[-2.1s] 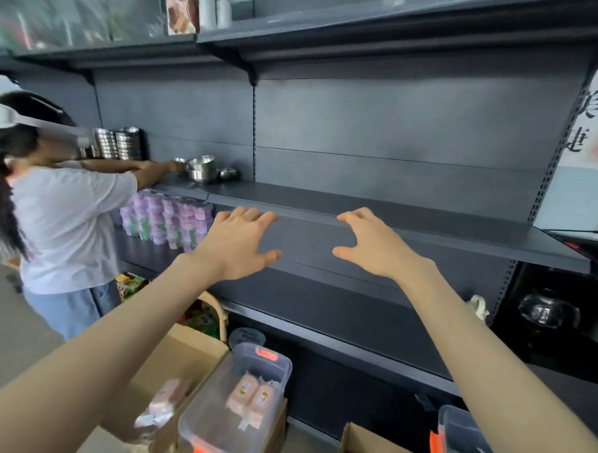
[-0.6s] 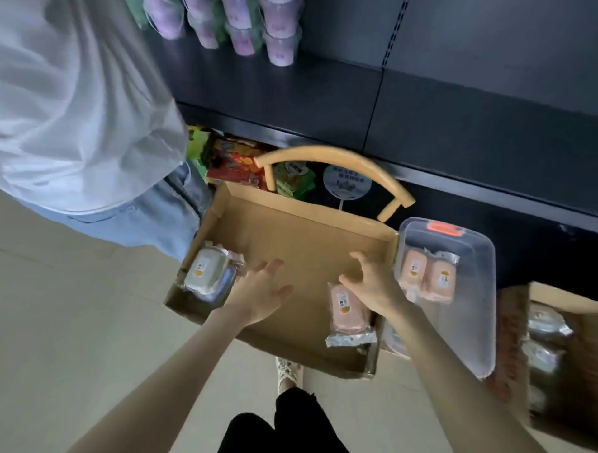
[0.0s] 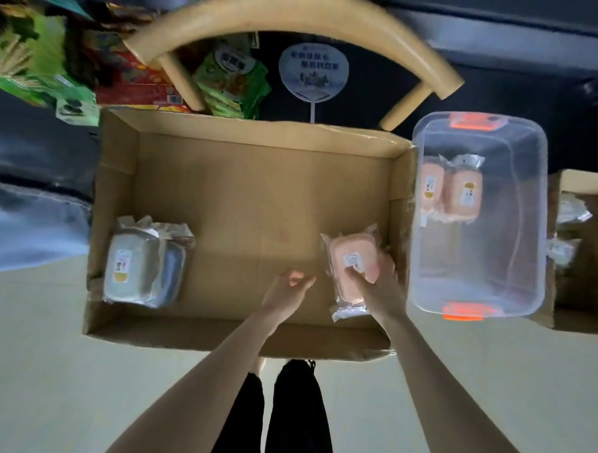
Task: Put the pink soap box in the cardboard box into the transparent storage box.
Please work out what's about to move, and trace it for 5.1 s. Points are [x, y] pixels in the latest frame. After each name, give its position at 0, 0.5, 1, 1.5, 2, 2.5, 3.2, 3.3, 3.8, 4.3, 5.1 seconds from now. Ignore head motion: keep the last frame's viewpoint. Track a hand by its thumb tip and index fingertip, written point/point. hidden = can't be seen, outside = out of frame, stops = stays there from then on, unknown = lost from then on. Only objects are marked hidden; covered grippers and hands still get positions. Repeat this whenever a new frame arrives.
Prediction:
wrapped pink soap box: [354, 266] [328, 272] [322, 273] [417, 299] [574, 338] [525, 256] [466, 201] [468, 191] [470, 182] [473, 177] [474, 178]
wrapped pink soap box: hidden [304, 275] [279, 261] [339, 283] [485, 318] [452, 251] [430, 204] [435, 192] [439, 178] [436, 176] [441, 176]
left hand: [314, 274]/[309, 277] [307, 252]/[304, 280] [303, 255]/[286, 279] [360, 275]/[355, 273] [561, 329]/[496, 307] [495, 236]/[449, 240] [445, 189]/[424, 189] [451, 179]/[434, 182] [452, 170]/[426, 170] [437, 168]/[422, 163] [554, 141]/[530, 103]
right hand: [344, 269]/[377, 253] [321, 264]/[335, 273] [316, 265]/[320, 269] [427, 294]/[436, 289] outside/[596, 325] [533, 248]/[546, 247] [484, 197]/[488, 188] [488, 186]/[491, 179] [472, 185]/[486, 173] [477, 179]/[490, 162] [578, 160]/[569, 122]

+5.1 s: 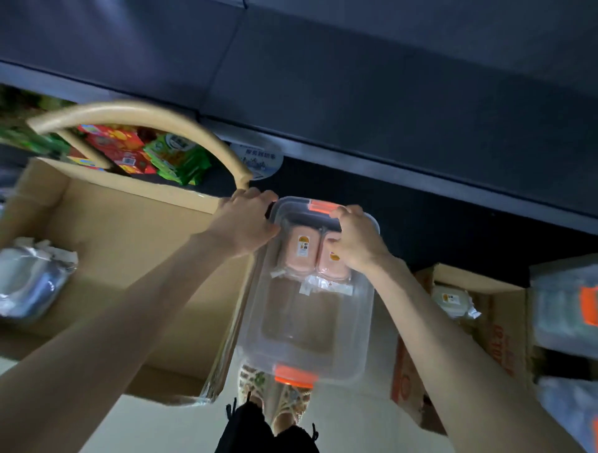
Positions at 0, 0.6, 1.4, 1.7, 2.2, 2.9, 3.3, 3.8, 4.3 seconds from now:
wrapped grey soap box: [17, 271] [17, 271] [17, 271] [17, 271] [47, 289] [73, 294] [63, 293] outside hidden
wrapped blue soap box: [39, 291] [39, 291] [39, 291] [39, 291] [31, 286] [54, 288] [21, 267] [79, 413] outside
left hand: [281, 217]/[276, 191] outside outside outside [8, 270]/[13, 272] [36, 274]/[36, 278] outside [33, 417]/[34, 394] unknown
right hand: [327, 237]/[329, 210] [51, 253]/[80, 207] [8, 274]/[42, 263] [22, 269]/[58, 272] [40, 285]/[50, 285] [75, 286]/[83, 294] [59, 283]/[92, 280] outside unknown

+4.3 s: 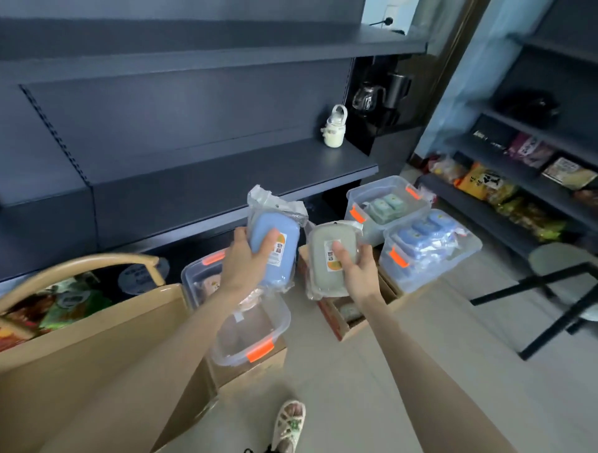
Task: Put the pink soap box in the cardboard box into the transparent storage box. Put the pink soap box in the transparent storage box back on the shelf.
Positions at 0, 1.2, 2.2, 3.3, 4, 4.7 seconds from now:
wrapped grey soap box: [333, 259] [388, 215] [340, 270] [338, 275] stops
wrapped blue soap box: [274, 248] [362, 225] [330, 274] [389, 223] [432, 218] [441, 212]
left hand: [274, 229]/[256, 236] [356, 217]/[345, 222] [327, 269]/[322, 279] [388, 221]/[380, 222] [432, 221]/[416, 218] [432, 206]/[419, 202]
right hand: [334, 242]/[344, 242] [384, 215]/[389, 211] [339, 266]/[351, 268] [389, 217]/[387, 212] [432, 214]/[426, 209] [440, 203]/[430, 198]

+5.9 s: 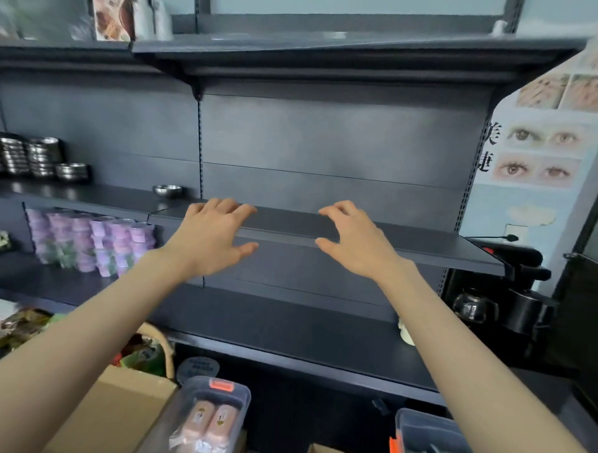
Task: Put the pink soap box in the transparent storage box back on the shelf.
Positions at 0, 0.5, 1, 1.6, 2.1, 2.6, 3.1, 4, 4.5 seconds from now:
wrapped pink soap box: [221, 423] [221, 423] [221, 423] [221, 423] [221, 419] [221, 420] [219, 376] [228, 233] [230, 193]
wrapped pink soap box: [197, 419] [197, 419] [197, 419] [197, 419] [198, 417] [197, 416] [186, 371] [191, 233] [208, 198]
left hand: [261, 240]/[257, 203] [187, 224]/[188, 198] [160, 273]/[167, 255] [182, 362]/[188, 354] [197, 415]/[186, 413] [196, 414]/[183, 418] [185, 366]/[178, 371] [186, 230]/[179, 235] [207, 198]/[195, 187]
right hand: [317, 234]/[319, 206] [226, 222]/[232, 201] [189, 271]/[199, 258] [202, 372]/[213, 365] [212, 413]/[233, 415] [213, 414]/[229, 420] [210, 370]/[226, 374] [222, 239]/[244, 235] [228, 197]/[242, 190]

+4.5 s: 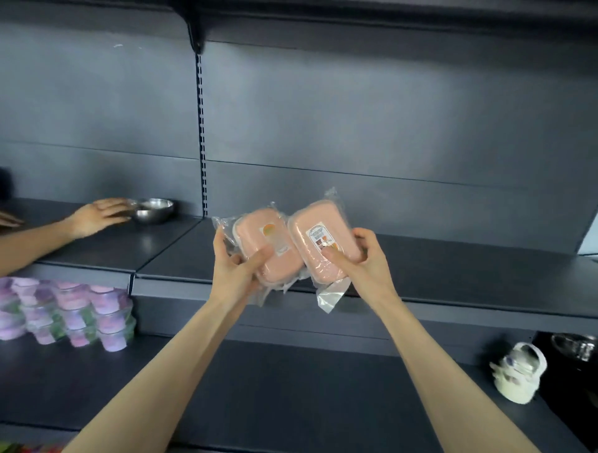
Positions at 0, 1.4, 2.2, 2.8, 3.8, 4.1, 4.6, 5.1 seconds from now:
wrapped pink soap box: [324, 240] [268, 203] [246, 201] [247, 202] [246, 208] stops
wrapped pink soap box: [267, 246] [259, 223] [245, 222] stops
left hand: [273, 251]/[237, 224] [254, 227]/[236, 221] [238, 222]/[226, 219] [237, 221]/[225, 217] [235, 181]/[225, 143] [230, 254]/[219, 199] outside outside
right hand: [321, 249]/[341, 231] [268, 205]/[278, 198] [250, 211]/[253, 194] [255, 215]/[253, 195] [272, 181]/[278, 149] [295, 246]/[301, 201] outside/[293, 450] outside

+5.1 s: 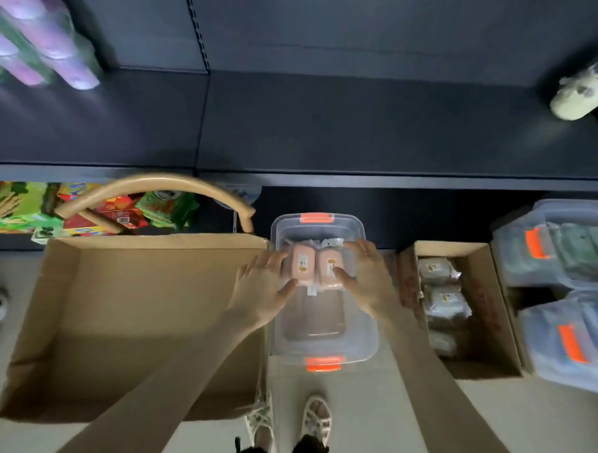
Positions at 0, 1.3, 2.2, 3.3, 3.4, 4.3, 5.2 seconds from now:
wrapped pink soap box: [303, 264] [303, 262] [307, 260] hidden hidden outside outside
wrapped pink soap box: [330, 267] [330, 269] [366, 269] hidden hidden outside outside
left hand: [295, 274]/[287, 247] [306, 265]/[292, 269] [307, 259]/[294, 249] unknown
right hand: [336, 267]/[341, 242] [324, 266]/[338, 271] [353, 279]/[376, 264] unknown

